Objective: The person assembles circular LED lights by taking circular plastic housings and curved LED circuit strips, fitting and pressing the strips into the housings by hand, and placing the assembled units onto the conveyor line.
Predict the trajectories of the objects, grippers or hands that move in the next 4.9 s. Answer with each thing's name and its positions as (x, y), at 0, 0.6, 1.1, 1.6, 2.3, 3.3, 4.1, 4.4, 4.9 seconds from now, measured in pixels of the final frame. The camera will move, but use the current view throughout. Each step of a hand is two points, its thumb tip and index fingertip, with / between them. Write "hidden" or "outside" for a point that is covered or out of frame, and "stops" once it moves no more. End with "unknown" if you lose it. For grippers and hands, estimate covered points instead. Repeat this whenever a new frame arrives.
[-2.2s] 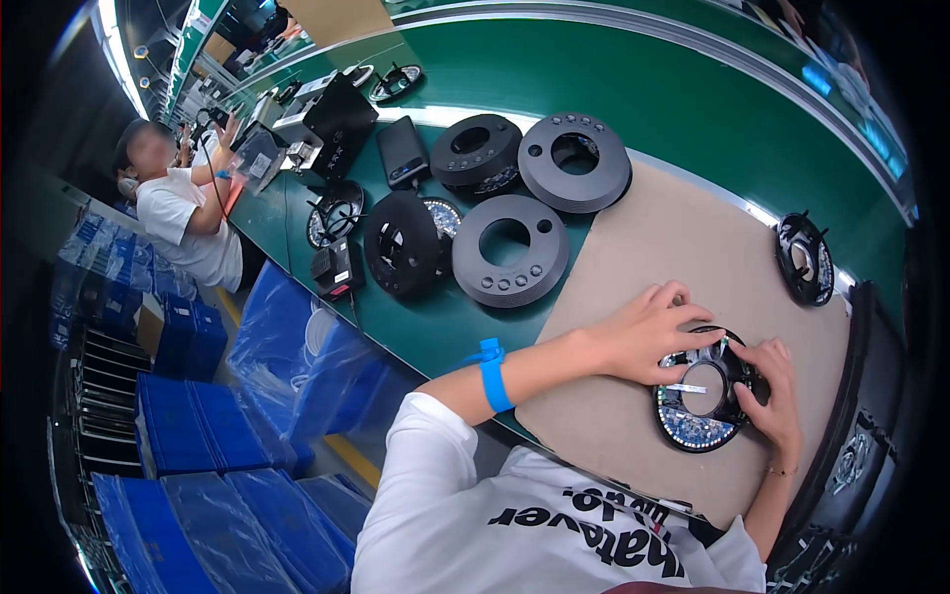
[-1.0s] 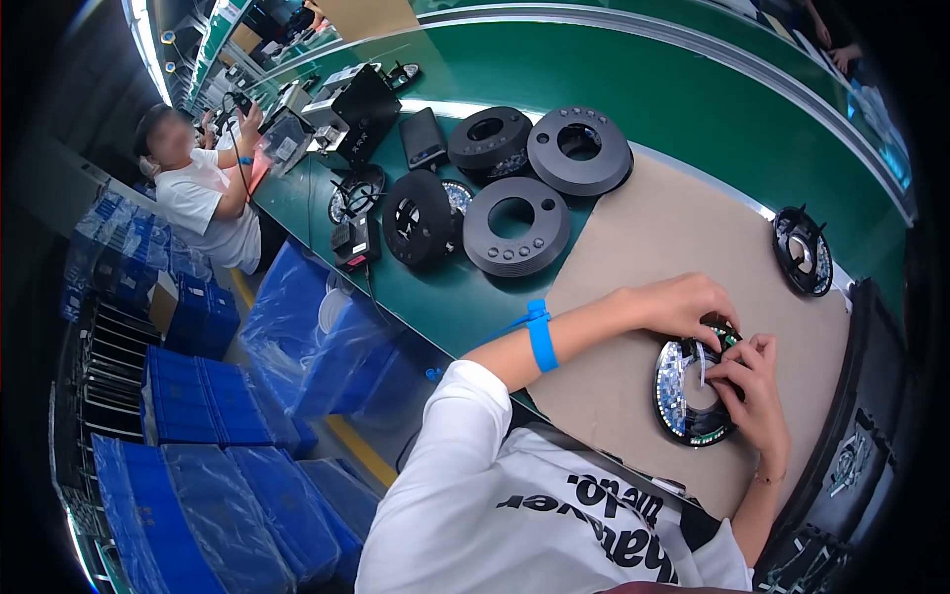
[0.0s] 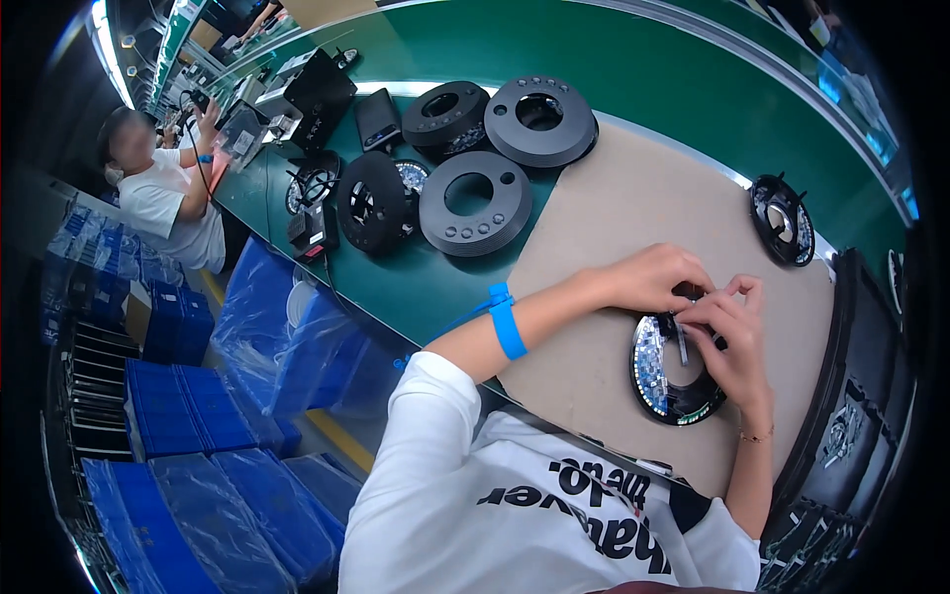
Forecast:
black ring housing with LED boards: (683, 359) (691, 356) (711, 353) (692, 340) (686, 343) (685, 337) stops
left hand: (690, 309)/(709, 296) (676, 314)/(696, 302) (713, 320)/(718, 301) (690, 303)/(698, 284) (619, 298)/(641, 280) (642, 319)/(652, 301) (614, 345)/(646, 290) stops
right hand: (690, 329)/(687, 318) (686, 335)/(674, 322) (704, 352)/(704, 335) (689, 340)/(680, 331) (664, 329)/(666, 323) (668, 320)/(673, 316) stops

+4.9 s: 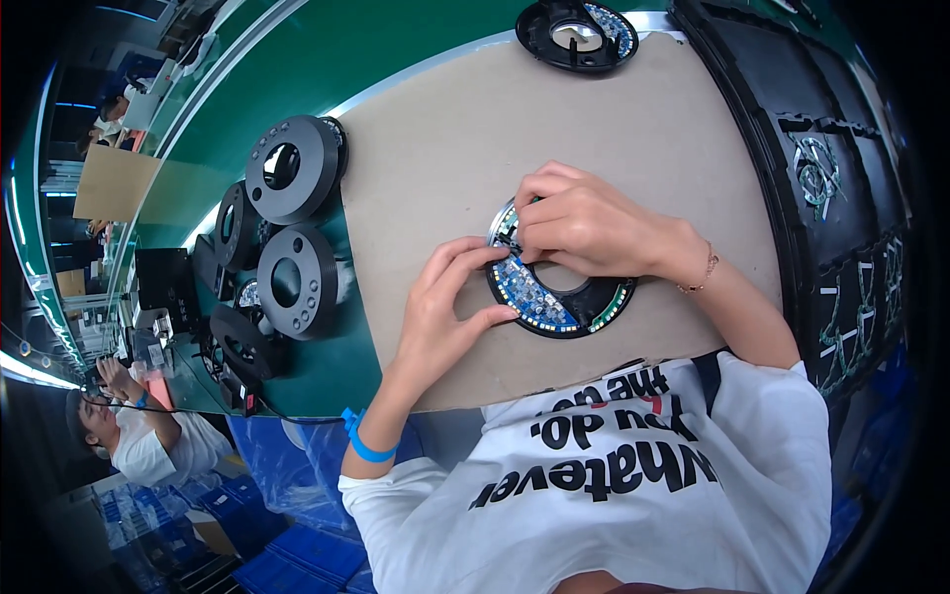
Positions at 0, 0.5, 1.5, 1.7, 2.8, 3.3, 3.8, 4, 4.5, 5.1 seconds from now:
black ring housing with LED boards: (561, 267) (560, 267) (558, 263) (561, 262) (366, 52) (352, 30) stops
black ring housing with LED boards: (576, 34) (576, 34) (576, 34) (576, 34) (576, 34) (576, 34) (588, 57) (603, 169) (641, 212) (641, 212)
curved green LED strips with ribbon cable: hidden hidden hidden hidden hidden hidden (797, 162) (807, 167) hidden (684, 156)
bunch of curved green LED strips: (816, 174) (816, 174) (816, 174) (816, 174) (816, 174) (816, 174) (803, 170) (814, 173) hidden (755, 148)
left hand: (513, 315)/(502, 253) (515, 313)/(502, 254) (516, 307)/(500, 254) (513, 312)/(519, 271) (475, 273)/(484, 249) (546, 98)/(536, 33) (531, 85)/(538, 77) (520, 199)/(538, 183) (519, 178)/(545, 133) (662, 115)/(667, 122)
right hand: (539, 258)/(540, 253) (539, 256)/(538, 250) (535, 256)/(544, 251) (538, 255)/(552, 250) (412, 39)/(405, 38) (716, 32)/(713, 34) (815, 166)/(815, 142) (823, 166)/(828, 148) unknown

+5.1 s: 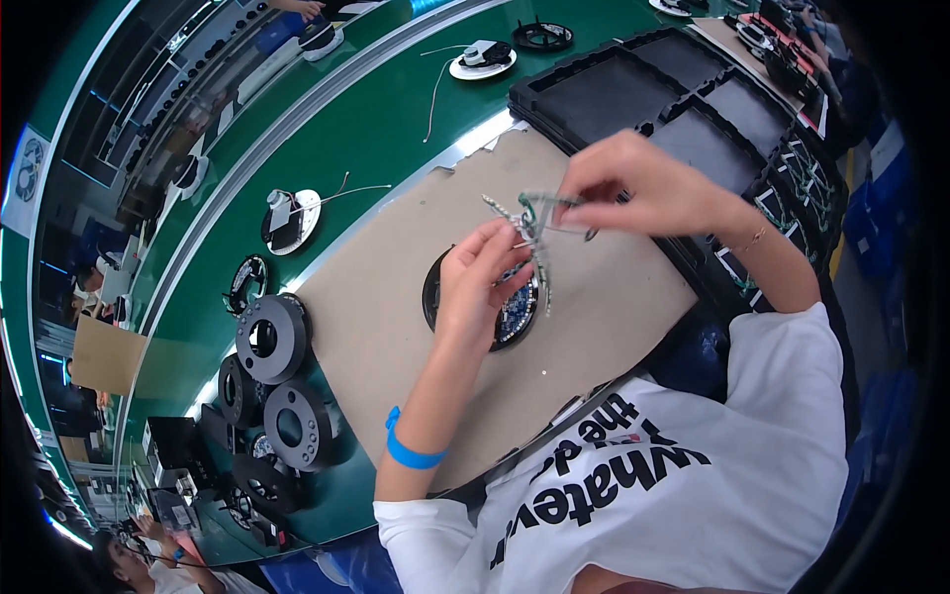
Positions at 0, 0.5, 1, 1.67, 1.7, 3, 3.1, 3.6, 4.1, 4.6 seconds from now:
black ring housing with LED boards: (479, 297) (479, 297) (479, 297) (479, 297) (479, 297) (479, 297) (479, 297) (481, 329) stops
curved green LED strips with ribbon cable: (527, 245) (473, 231) (425, 315) (462, 301) (470, 302) (463, 279) stops
bunch of curved green LED strips: (546, 220) (670, 162) (659, 152) stops
left hand: (502, 225)/(515, 223) (459, 250)/(473, 237) (407, 275)/(432, 257) (458, 339)/(460, 312) (460, 340)/(465, 318) (432, 316)/(431, 288) (432, 328)/(439, 295) (441, 350)/(445, 303) (450, 344)/(448, 303) (466, 369)/(448, 313)
right hand: (573, 220)/(563, 213) (678, 130)/(677, 116) (427, 278)/(411, 270) (442, 266)/(451, 261) (448, 273)/(456, 267) (496, 269)/(492, 261) (500, 270)/(490, 263) (526, 289)/(465, 273) (529, 293)/(475, 274) (531, 291)/(478, 278)

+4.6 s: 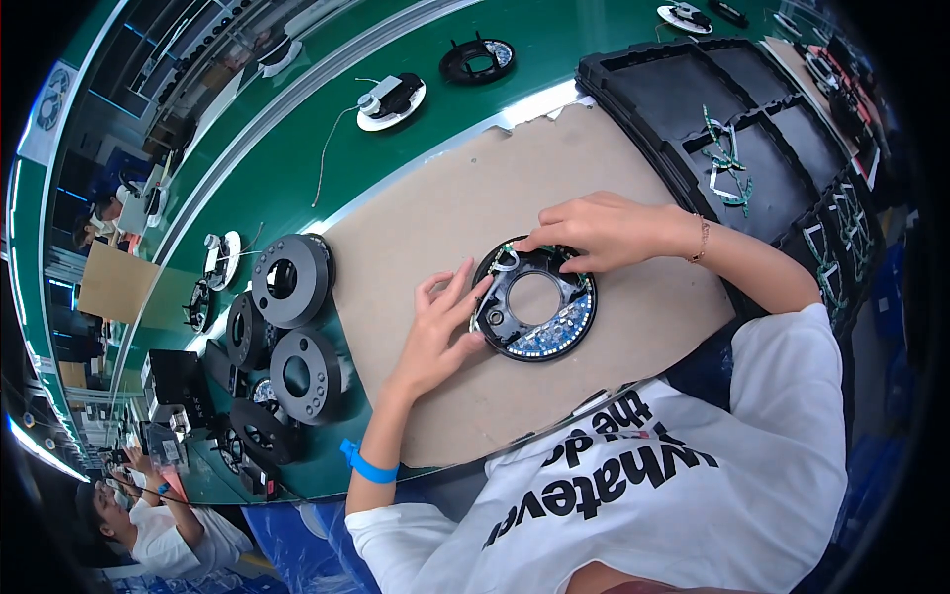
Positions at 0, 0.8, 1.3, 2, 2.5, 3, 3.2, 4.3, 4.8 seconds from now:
black ring housing with LED boards: (534, 300) (537, 301) (534, 306) (536, 308) (533, 310) (534, 311) (532, 311) (498, 326) (500, 316)
black ring housing with blue board: (477, 61) (477, 61) (477, 61) (411, 135) (437, 179) stops
left hand: (494, 340)/(483, 279) (495, 349)/(489, 297) (485, 318)/(497, 271) (509, 334)/(517, 273) (498, 337)/(502, 270) (502, 334)/(505, 270) (500, 331)/(514, 271) (491, 315)/(504, 269) (478, 290)/(476, 260)
right hand: (572, 271)/(522, 248) (576, 270)/(527, 247) (526, 207)/(501, 207) (431, 163)/(431, 156) (579, 268)/(530, 249) (575, 297)/(548, 263) (557, 293)/(539, 267) (501, 306)/(491, 314) (512, 290)/(495, 312)

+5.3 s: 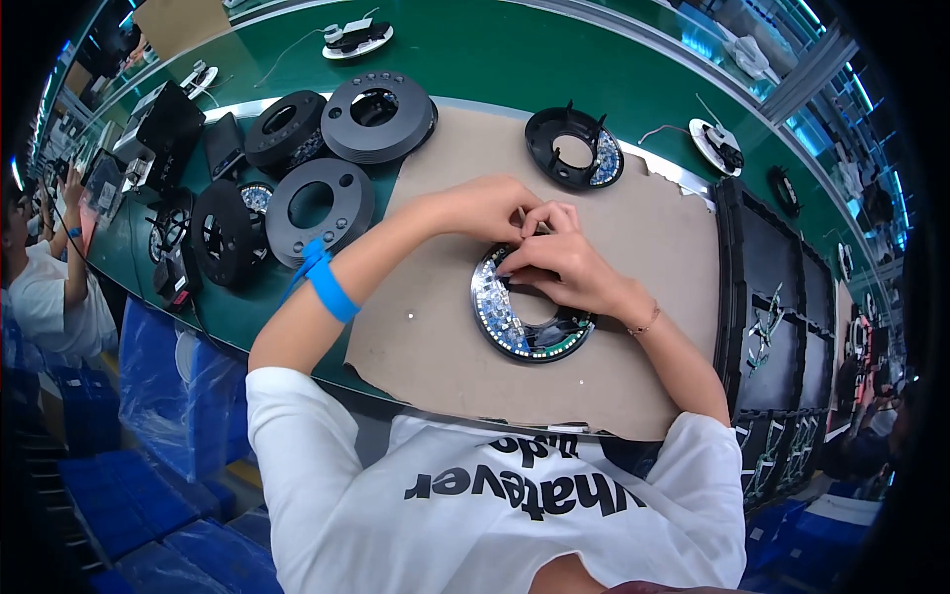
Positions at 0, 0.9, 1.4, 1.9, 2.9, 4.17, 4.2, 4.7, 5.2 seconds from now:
black ring housing with LED boards: (534, 300) (542, 306) (541, 306) (541, 304) (540, 305) (556, 298) (561, 294) (666, 93) (627, 94)
black ring housing with blue board: (784, 190) (784, 190) (784, 190) (784, 190) (784, 190) (784, 190) (784, 190) (784, 190) (714, 110)
left hand: (520, 246)/(525, 232) (507, 296)/(495, 286) (476, 332)/(500, 299) (466, 317)/(498, 290) (468, 321)/(490, 280) (473, 332)/(513, 288) (475, 335)/(516, 288) (472, 325)/(504, 281) (469, 325)/(502, 283)
right hand: (516, 280)/(507, 271) (518, 294)/(521, 279) (527, 282)/(526, 280) (526, 286)/(526, 283) (525, 299)/(523, 290) (555, 248)/(548, 243) (563, 242)/(555, 239) (664, 105)/(663, 104) (675, 136)/(673, 123)

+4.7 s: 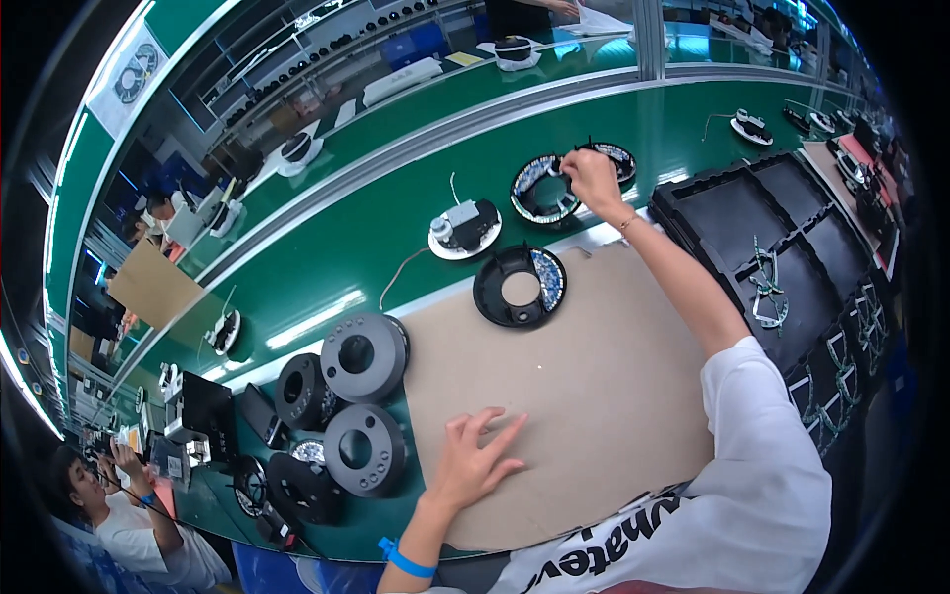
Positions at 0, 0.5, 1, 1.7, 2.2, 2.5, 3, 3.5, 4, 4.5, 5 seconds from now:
black ring housing with LED boards: (546, 190) (519, 218) stops
black ring housing with blue board: (610, 162) (588, 167) (599, 251) (599, 408) (614, 426) (614, 426) (614, 426) (614, 426) (614, 426) (616, 415) (609, 412)
curved green LED strips with ribbon cable: hidden hidden hidden (760, 268) (560, 378) (510, 417) (554, 408) (554, 350) (562, 363) (568, 366) (568, 368)
left hand: (523, 463)/(526, 420) (521, 464)/(526, 422) (546, 404)/(545, 347) (521, 391)/(527, 371) (535, 387)/(531, 360) (495, 404)/(498, 390) (509, 380)/(521, 369) (526, 366)/(529, 369) (547, 376)/(543, 360) (552, 433)/(551, 381) (552, 438)/(554, 391)
right hand: (565, 168)/(564, 168) (593, 181)/(583, 172) (579, 285)/(586, 265) (749, 269)/(764, 259) (587, 401)/(601, 374) (535, 424)/(545, 401) (582, 411)/(534, 398) (580, 341)/(573, 345) (593, 357)/(591, 352) (622, 377)/(573, 356) (630, 383)/(577, 366)

